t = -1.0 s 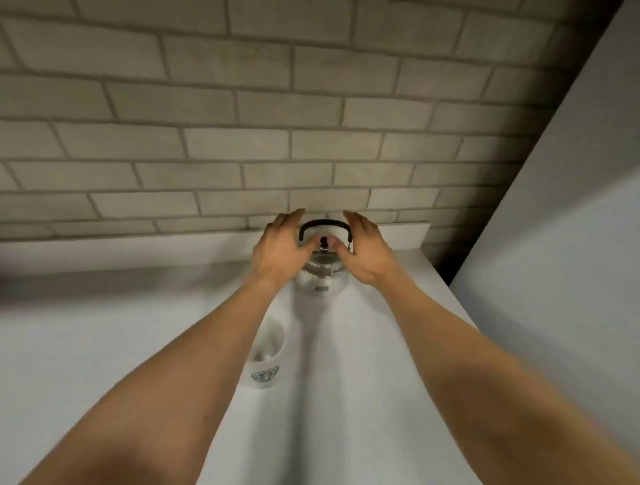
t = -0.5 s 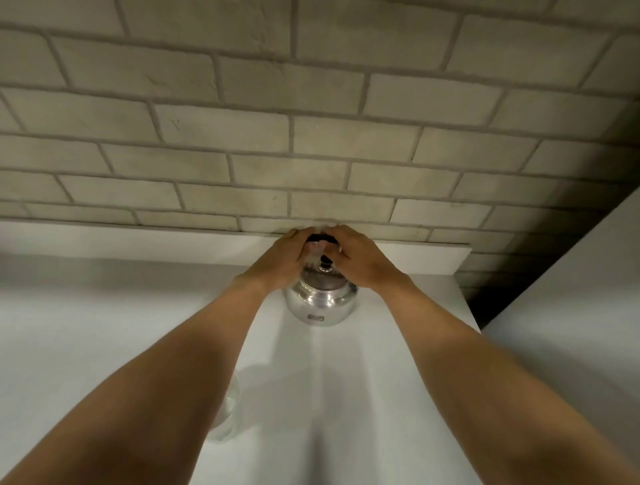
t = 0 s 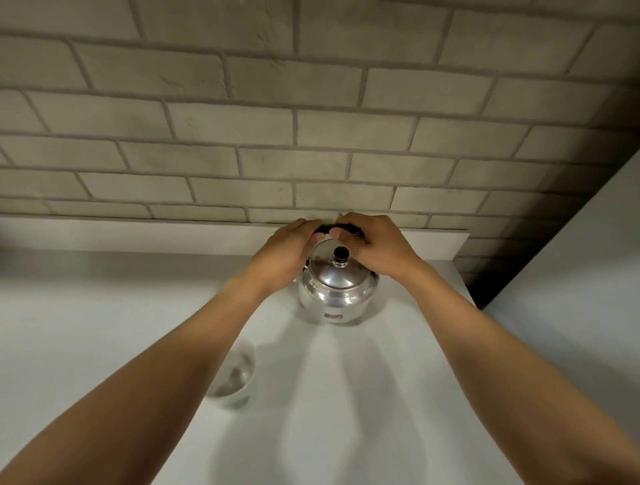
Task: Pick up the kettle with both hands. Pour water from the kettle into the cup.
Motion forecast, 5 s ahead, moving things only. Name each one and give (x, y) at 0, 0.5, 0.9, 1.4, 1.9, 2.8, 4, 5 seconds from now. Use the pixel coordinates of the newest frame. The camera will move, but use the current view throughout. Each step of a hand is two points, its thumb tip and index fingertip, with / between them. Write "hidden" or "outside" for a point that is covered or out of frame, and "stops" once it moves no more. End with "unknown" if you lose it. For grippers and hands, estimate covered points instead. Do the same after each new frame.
silver metal kettle with black handle: (338, 282) (343, 363) (351, 387) (338, 387) (336, 382) (344, 379) (340, 366) (338, 361)
left hand: (318, 232)/(324, 231) (316, 311)/(310, 279) (349, 415)/(348, 374) (328, 401)/(325, 360) (314, 391)/(309, 354) (313, 389)/(304, 351) (309, 380)/(299, 344) (307, 377)/(299, 344)
right hand: (335, 228)/(331, 232) (341, 287)/(336, 284) (341, 320)/(338, 316) (293, 313)/(294, 301) (243, 316)/(248, 305) (213, 333)/(232, 325) (206, 331)/(234, 324) (201, 330)/(228, 318)

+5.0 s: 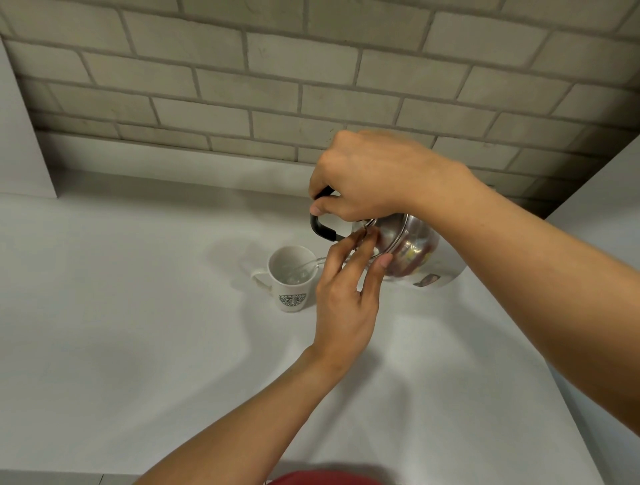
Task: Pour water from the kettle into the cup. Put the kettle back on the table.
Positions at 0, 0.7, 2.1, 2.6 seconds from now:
silver metal kettle with black handle: (408, 242) (405, 243) (391, 248) (359, 208)
left hand: (379, 257)/(374, 233) (376, 258)/(370, 231) (376, 202)/(386, 189) (345, 169)/(349, 162)
right hand: (308, 206)/(322, 205) (306, 206)/(322, 205) (413, 205)/(402, 190) (391, 179)/(380, 173)

